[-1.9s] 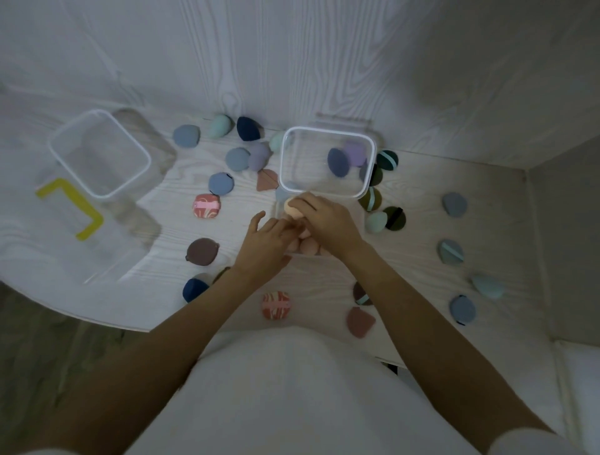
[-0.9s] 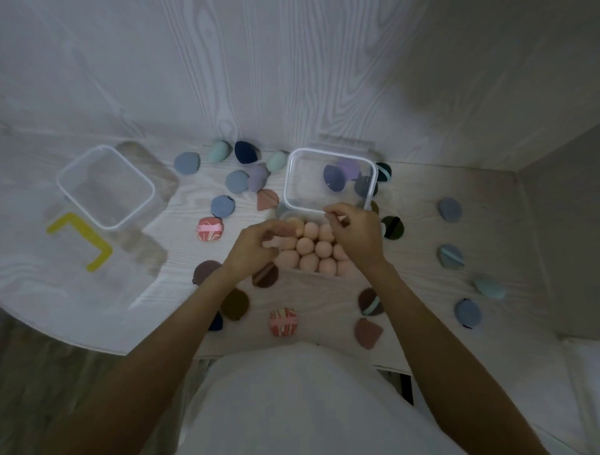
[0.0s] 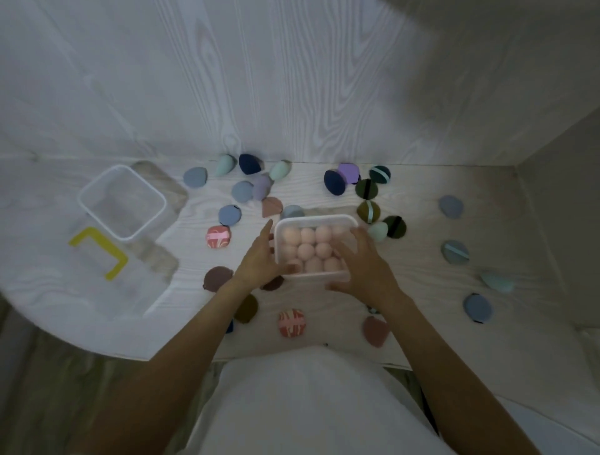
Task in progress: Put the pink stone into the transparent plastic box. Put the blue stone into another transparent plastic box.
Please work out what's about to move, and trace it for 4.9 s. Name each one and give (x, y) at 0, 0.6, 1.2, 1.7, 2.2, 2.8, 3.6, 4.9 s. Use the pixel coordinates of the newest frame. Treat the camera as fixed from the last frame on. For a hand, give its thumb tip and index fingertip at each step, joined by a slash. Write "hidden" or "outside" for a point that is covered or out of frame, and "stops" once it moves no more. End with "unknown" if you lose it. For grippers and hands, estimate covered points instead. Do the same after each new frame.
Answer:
clear lidded box of peach sponges: (317, 247) (319, 247) (186, 227) (142, 143) (115, 167) stops
peach egg-shaped sponge: (292, 235) (292, 235) (160, 211) (129, 124) (102, 157) stops
clear box with white-rimmed lid: (125, 204) (125, 204) (125, 204) (125, 202) (115, 228) (170, 226) (181, 241) (171, 213)
left hand: (303, 267)/(276, 221) (298, 268)/(279, 255) (140, 240)/(132, 224) (109, 200)/(97, 183) (93, 230)/(63, 216) (134, 229)/(117, 226) (165, 228)/(142, 206) (108, 168)/(118, 166)
right hand: (325, 284)/(331, 235) (349, 252)/(353, 244) (226, 232)/(232, 220) (177, 162)/(188, 160) (158, 184)/(168, 184) (194, 223)/(200, 210) (191, 232)/(203, 235) (208, 224)/(218, 196)

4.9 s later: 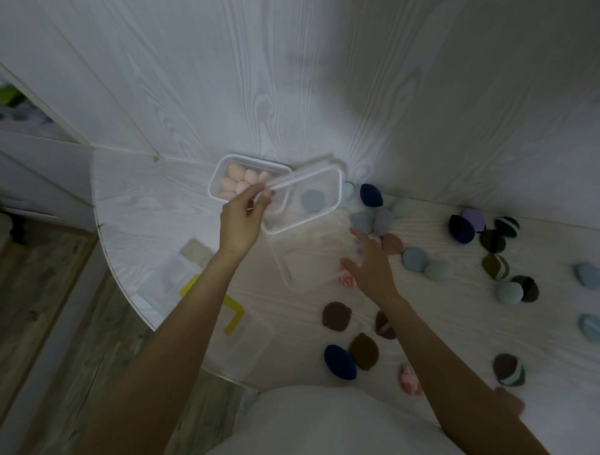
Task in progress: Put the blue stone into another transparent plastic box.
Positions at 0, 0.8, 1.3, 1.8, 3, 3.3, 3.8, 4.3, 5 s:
clear box with white-rimmed lid: (307, 242) (296, 244) (297, 236) stops
mint green egg-shaped sponge: (348, 191) (348, 191) (346, 197) (345, 205) (274, 278) hidden hidden hidden hidden
mint green egg-shaped sponge: (399, 206) (399, 206) (397, 210) (391, 241) (298, 266) (279, 275) (305, 267) stops
mint green egg-shaped sponge: (437, 270) (437, 270) (437, 270) (437, 270) (437, 270) (437, 270) (405, 262) (369, 254) (320, 258)
left hand: (267, 193)/(271, 190) (288, 199)/(290, 182) (353, 198)/(353, 172) (341, 217)/(345, 193) (268, 295)/(273, 274) (275, 293)/(274, 261) (291, 297)/(299, 274) (300, 277)/(301, 259) (305, 284)/(306, 252)
right hand: (340, 258)/(351, 230) (340, 254)/(343, 242) (414, 209)/(396, 199) (389, 240)/(394, 231) (292, 265)/(305, 259) (286, 260)/(298, 268) (421, 279)/(414, 265) (371, 258)/(372, 248) (324, 248)/(333, 264)

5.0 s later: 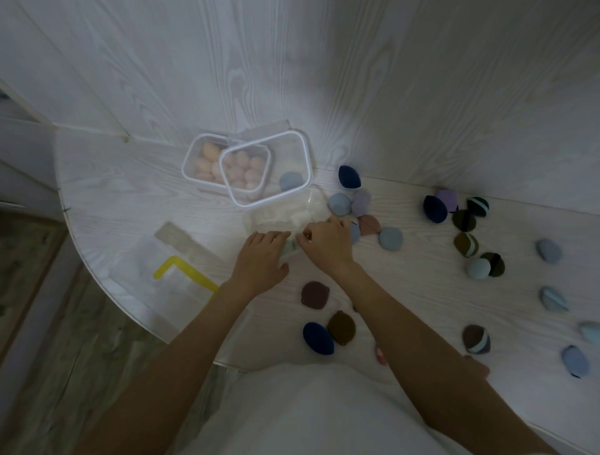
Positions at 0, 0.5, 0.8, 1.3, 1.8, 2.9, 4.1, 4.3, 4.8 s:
mint green egg-shaped sponge: (478, 267) (478, 267) (478, 267) (478, 267) (510, 287) (575, 345) (372, 229) (359, 212) (307, 210)
mint green egg-shaped sponge: (591, 331) (591, 331) (591, 331) (591, 331) (591, 331) (512, 306) (323, 235) (320, 243) (320, 246)
left hand: (283, 265)/(285, 233) (301, 259)/(290, 232) (338, 249)/(337, 237) (462, 278)/(463, 249) (462, 282)/(464, 259) (523, 315)/(522, 298) (324, 233)/(324, 224) (330, 238)/(323, 228) (323, 251)/(316, 234)
right hand: (302, 228)/(311, 244) (311, 223)/(309, 233) (368, 243)/(361, 240) (494, 273)/(497, 255) (502, 294)/(512, 282) (546, 339)/(560, 334) (357, 236)/(370, 223) (346, 221)/(354, 206) (309, 211)/(307, 207)

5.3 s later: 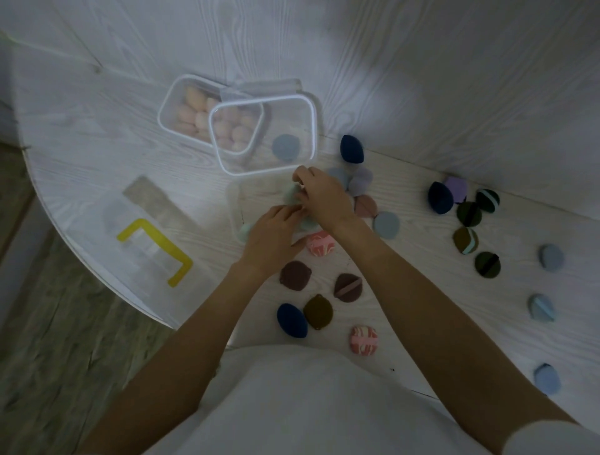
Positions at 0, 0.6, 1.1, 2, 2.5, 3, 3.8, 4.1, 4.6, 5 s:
mint green egg-shaped sponge: (292, 193) (257, 210) stops
navy blue egg-shaped sponge: (352, 148) (349, 148) (286, 199) (313, 187) (287, 185) (284, 187) (291, 208) (290, 208) (317, 215) (317, 215)
navy blue egg-shaped sponge: (441, 197) (441, 197) (441, 197) (441, 197) (441, 197) (441, 197) (441, 197) (441, 197) (434, 192) (412, 205)
left hand: (306, 238)/(303, 210) (275, 247)/(264, 215) (285, 241)/(282, 219) (283, 243)/(282, 225) (283, 242)/(282, 226) (283, 241)/(283, 225) (283, 243)/(282, 225) (290, 243)/(275, 202) (310, 243)/(309, 204) (310, 246)/(308, 204)
right hand: (303, 188)/(300, 184) (346, 155)/(357, 142) (295, 208)/(285, 186) (303, 199)/(308, 168) (290, 192)/(295, 181) (283, 190)/(290, 182) (292, 204)/(299, 203) (300, 198)/(297, 187) (439, 195)/(435, 188) (407, 210)/(423, 188)

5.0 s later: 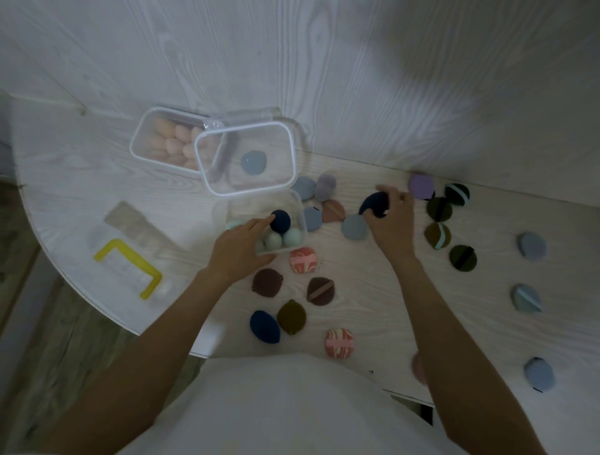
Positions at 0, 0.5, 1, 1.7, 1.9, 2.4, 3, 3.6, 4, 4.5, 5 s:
mint green egg-shaped sponge: (234, 226) (234, 226) (234, 226) (248, 219) (252, 217) (242, 218) (228, 202) (241, 200) (251, 217) (253, 223) (257, 222)
navy blue egg-shaped sponge: (375, 205) (259, 213) (261, 228) (264, 232) stops
navy blue egg-shaped sponge: (265, 326) (265, 326) (265, 326) (265, 326) (265, 326) (259, 302) (248, 213) (242, 232) (240, 245) (243, 241) (248, 240)
left hand: (277, 253)/(271, 212) (267, 257)/(259, 232) (260, 257)/(251, 235) (241, 218)/(247, 210) (238, 221)/(244, 204) (232, 223)/(233, 211) (210, 204)/(209, 196) (226, 201)/(226, 193) (242, 223)/(241, 219) (238, 225)/(248, 214) (245, 231)/(251, 216)
right hand: (367, 210)/(380, 187) (259, 219)/(268, 206) (266, 230)/(261, 220) (269, 242)/(265, 241) (260, 294)/(259, 287) (252, 311)/(250, 295) (249, 224)/(241, 204) (245, 251)/(237, 239) (244, 244)/(241, 242) (255, 243)/(246, 237) (256, 245)/(258, 244)

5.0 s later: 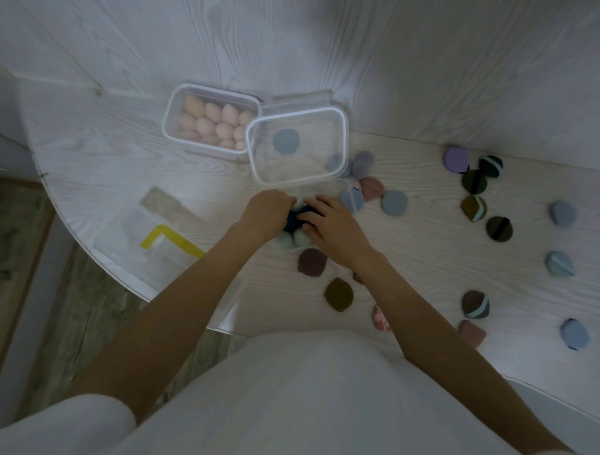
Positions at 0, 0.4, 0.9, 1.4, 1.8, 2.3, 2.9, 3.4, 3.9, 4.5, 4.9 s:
clear box with white-rimmed lid: (306, 199) (306, 199) (306, 199) (306, 199) (306, 199) (306, 199) (306, 199) (306, 199) (308, 196) (306, 211) (282, 192)
mint green egg-shaped sponge: (279, 236) (279, 236) (279, 236) (279, 236) (279, 236) (279, 236) (279, 236) (279, 236) (279, 236) (271, 232) (251, 216)
mint green egg-shaped sponge: (283, 240) (283, 240) (283, 240) (283, 240) (283, 240) (283, 240) (283, 240) (283, 240) (283, 240) (293, 230) (271, 213)
mint green egg-shaped sponge: (301, 237) (301, 237) (301, 237) (301, 237) (301, 237) (301, 237) (301, 237) (301, 237) (301, 237) (314, 229) (292, 211)
mint green egg-shaped sponge: (297, 203) (293, 203) (293, 203) (293, 203) (293, 203) (293, 203) (293, 203) (293, 203) (293, 203) (289, 198) (266, 177)
mint green egg-shaped sponge: (330, 224) (330, 224) (330, 224) (330, 224) (330, 224) (330, 224) (330, 224) (330, 224) (330, 224) (333, 225) (312, 208)
navy blue egg-shaped sponge: (327, 204) (327, 204) (327, 204) (327, 204) (327, 204) (327, 204) (327, 204) (327, 204) (327, 204) (323, 210) (304, 190)
navy blue egg-shaped sponge: (306, 212) (306, 212) (306, 212) (306, 212) (306, 212) (306, 212) (306, 212) (306, 212) (306, 212) (303, 214) (281, 195)
navy blue egg-shaped sponge: (293, 220) (288, 221) (291, 221) (291, 221) (291, 221) (291, 221) (291, 221) (291, 221) (291, 221) (283, 218) (259, 197)
lavender egg-shaped sponge: (362, 164) (362, 164) (362, 164) (362, 164) (362, 164) (370, 162) (316, 185) (316, 192) (316, 198) (313, 198) (290, 177)
left hand: (289, 211)/(292, 196) (287, 229)/(281, 206) (388, 237)/(395, 223) (451, 275)/(453, 246) (439, 277)/(444, 252) (342, 252)/(322, 221) (310, 230)/(301, 214) (321, 246)/(302, 217) (253, 175)/(241, 164) (290, 236)/(252, 195) (275, 218)/(231, 174)
right hand: (305, 224)/(303, 224) (305, 217)/(306, 210) (410, 246)/(403, 245) (503, 315)/(517, 278) (471, 301)/(463, 280) (387, 187)/(372, 167) (331, 195)/(319, 193) (319, 203)/(314, 203) (340, 143)/(351, 124) (322, 244)/(329, 206) (296, 224)/(301, 179)

